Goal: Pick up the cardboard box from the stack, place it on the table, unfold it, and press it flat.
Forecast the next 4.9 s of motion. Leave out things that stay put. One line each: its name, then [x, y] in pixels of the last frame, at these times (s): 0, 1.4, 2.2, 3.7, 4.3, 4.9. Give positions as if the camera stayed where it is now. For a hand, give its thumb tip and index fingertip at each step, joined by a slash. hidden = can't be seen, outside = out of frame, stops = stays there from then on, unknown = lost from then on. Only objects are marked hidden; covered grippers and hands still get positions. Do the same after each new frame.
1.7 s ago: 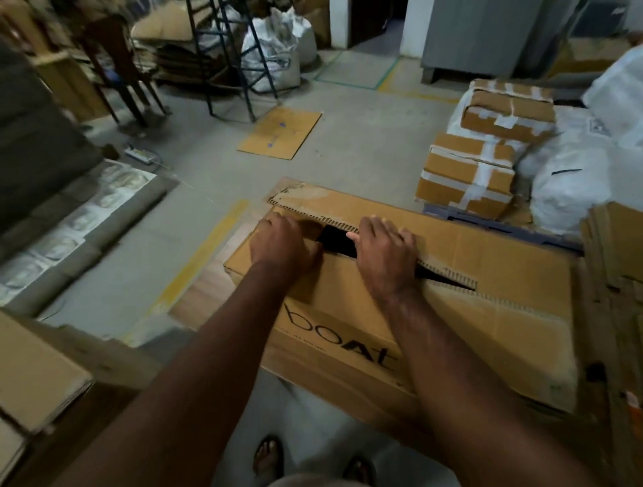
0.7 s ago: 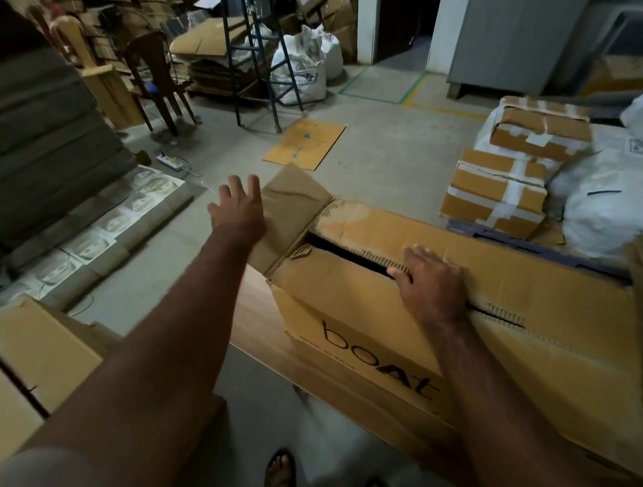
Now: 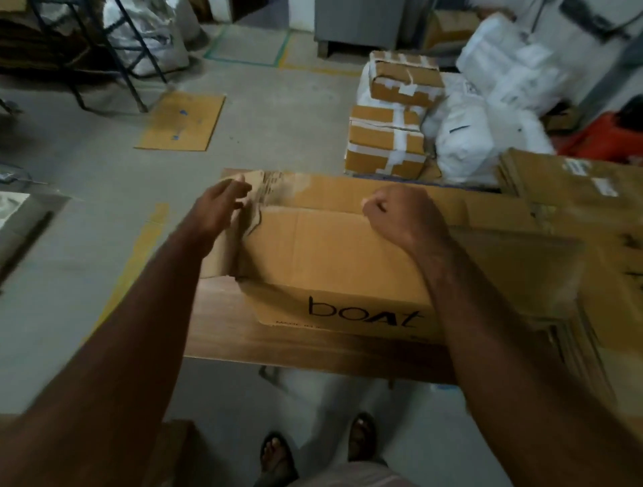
brown boAt cardboard box: [387, 261] [377, 263] [403, 260] [362, 236] [364, 236] [387, 234]
left hand: [241, 177]/[253, 189] [414, 264]/[390, 235] [409, 260]/[387, 226] [383, 258]/[354, 227] [387, 312]/[387, 242] [383, 308]/[363, 270]
right hand: [366, 199]/[368, 211] [454, 245]/[498, 214] [474, 256]/[498, 219] [404, 136]/[404, 99] [370, 197]/[385, 183] [430, 296]/[446, 289]

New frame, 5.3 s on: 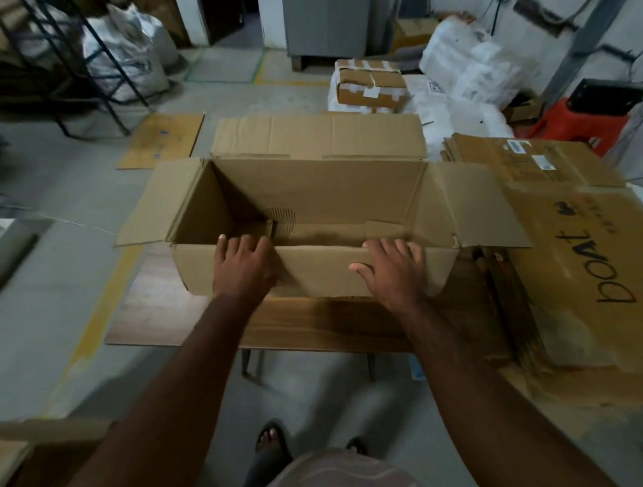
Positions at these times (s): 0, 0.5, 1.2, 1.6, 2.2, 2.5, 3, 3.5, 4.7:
brown boAt cardboard box: [320, 211] [322, 214] [321, 223] [322, 241] [328, 204] [320, 194] [328, 199] [319, 205] [322, 207]
left hand: [277, 281]/[266, 246] [253, 283]/[242, 248] [229, 276]/[211, 253] [225, 185]/[216, 154] [257, 174]/[246, 154] [266, 174]/[252, 143] [316, 277]/[312, 207] [291, 252]/[295, 218] [324, 216]/[322, 177]
right hand: [352, 268]/[368, 253] [369, 269]/[389, 250] [391, 271]/[414, 255] [400, 187]/[420, 163] [382, 184]/[406, 163] [372, 185]/[397, 152] [348, 276]/[355, 210] [352, 252]/[359, 224] [374, 214]/[392, 178]

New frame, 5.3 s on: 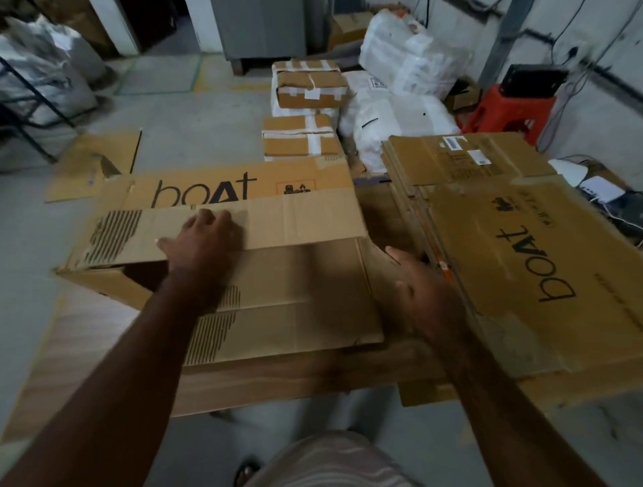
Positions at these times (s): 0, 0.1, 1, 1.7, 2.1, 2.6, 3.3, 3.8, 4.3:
brown boAt cardboard box: [246, 256] [243, 258] [258, 254] [186, 261] [191, 288] [185, 279] [230, 264] [228, 264] [241, 283]
left hand: [239, 259]/[227, 220] [233, 264]/[218, 222] [173, 262]/[141, 226] [70, 279]/[66, 273] [49, 332]/[47, 351] [69, 360]/[76, 367] [217, 384]/[211, 410] [183, 350]/[185, 313] [225, 408]/[217, 367]
right hand: [399, 281]/[393, 242] [403, 274]/[403, 244] [251, 256]/[235, 200] [157, 263]/[190, 203] [143, 317]/[160, 287] [166, 311]/[176, 284] [248, 375]/[288, 343] [258, 374]/[298, 337] [314, 371]/[344, 330]

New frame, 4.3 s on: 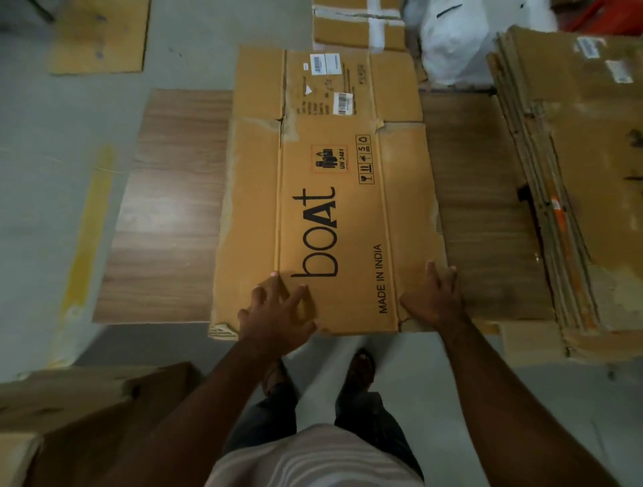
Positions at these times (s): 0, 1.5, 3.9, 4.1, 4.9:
brown boAt cardboard box: [330, 196] [465, 180] outside outside hidden
left hand: [319, 321]/[303, 281] [315, 305]/[296, 297] [636, 283]/[582, 288] [634, 282]/[588, 276] outside
right hand: [400, 297]/[433, 261] [539, 282]/[580, 272] outside outside outside

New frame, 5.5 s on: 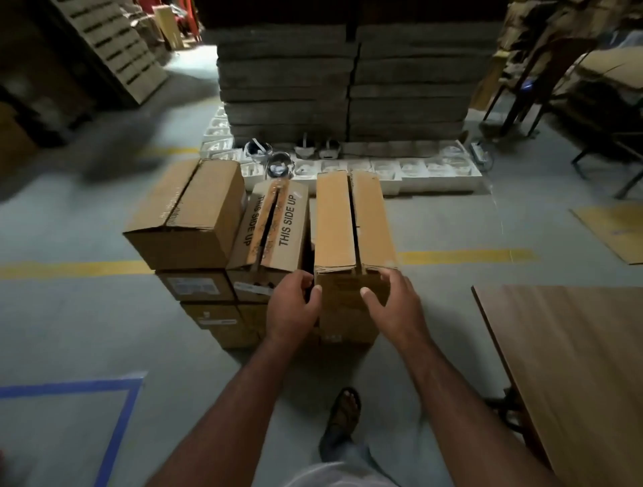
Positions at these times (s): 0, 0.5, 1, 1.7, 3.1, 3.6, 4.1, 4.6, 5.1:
brown boAt cardboard box: [354, 236] [351, 227] [363, 201] [567, 151] outside outside outside outside outside
left hand: [318, 284]/[314, 278] [330, 262]/[312, 268] [346, 203]/[327, 202] [471, 171]/[449, 160] outside outside outside outside outside
right hand: [364, 289]/[380, 271] [384, 267]/[402, 271] [388, 213]/[409, 219] [545, 223]/[585, 253] outside outside outside outside outside

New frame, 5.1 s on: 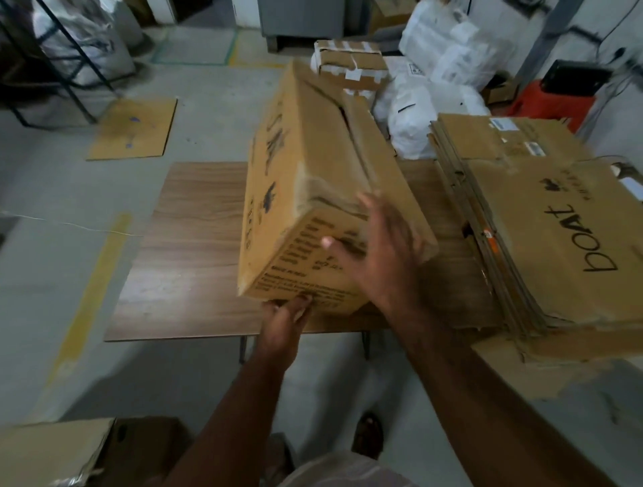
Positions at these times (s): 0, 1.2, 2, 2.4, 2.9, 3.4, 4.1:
brown boAt cardboard box: [327, 191] [310, 200] [318, 196] [331, 166] [320, 195] [322, 198] [345, 203]
left hand: [310, 302]/[296, 283] [233, 297]/[244, 298] [289, 140]/[263, 155] [338, 120]/[325, 99] [307, 171]/[300, 141] [260, 197]/[236, 167] [269, 189]/[213, 176]
right hand: [325, 238]/[362, 193] [279, 264]/[299, 236] [350, 154]/[363, 168] [335, 193]/[340, 205] [327, 207]/[334, 211] [303, 203]/[321, 177] [304, 168]/[320, 162]

